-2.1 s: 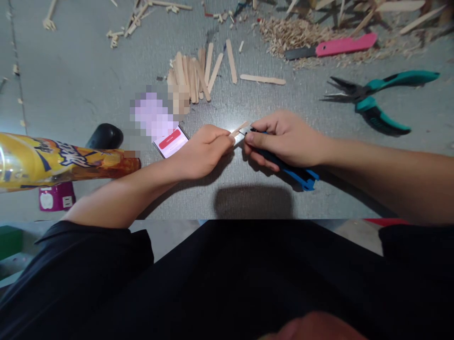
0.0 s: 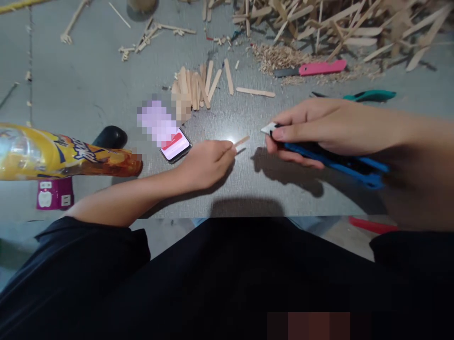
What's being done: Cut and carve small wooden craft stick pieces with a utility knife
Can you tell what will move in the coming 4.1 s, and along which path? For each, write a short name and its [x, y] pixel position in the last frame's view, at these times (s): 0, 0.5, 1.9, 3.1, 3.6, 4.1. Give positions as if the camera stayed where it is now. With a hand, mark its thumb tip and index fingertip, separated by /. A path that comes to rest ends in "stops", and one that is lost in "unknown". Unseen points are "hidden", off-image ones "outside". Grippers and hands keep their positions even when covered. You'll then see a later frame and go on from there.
blue utility knife: [323, 155] [277, 149] [251, 158] hidden hidden hidden
small wooden craft stick piece: [240, 142] [244, 155] [242, 163] stops
left hand: [233, 148]/[222, 164] [237, 154]/[229, 170] [237, 161]/[228, 171] [237, 158]/[231, 168] stops
right hand: [263, 142]/[274, 154] [262, 151]/[258, 149] [252, 163]/[258, 165] [269, 161]/[268, 165] unknown

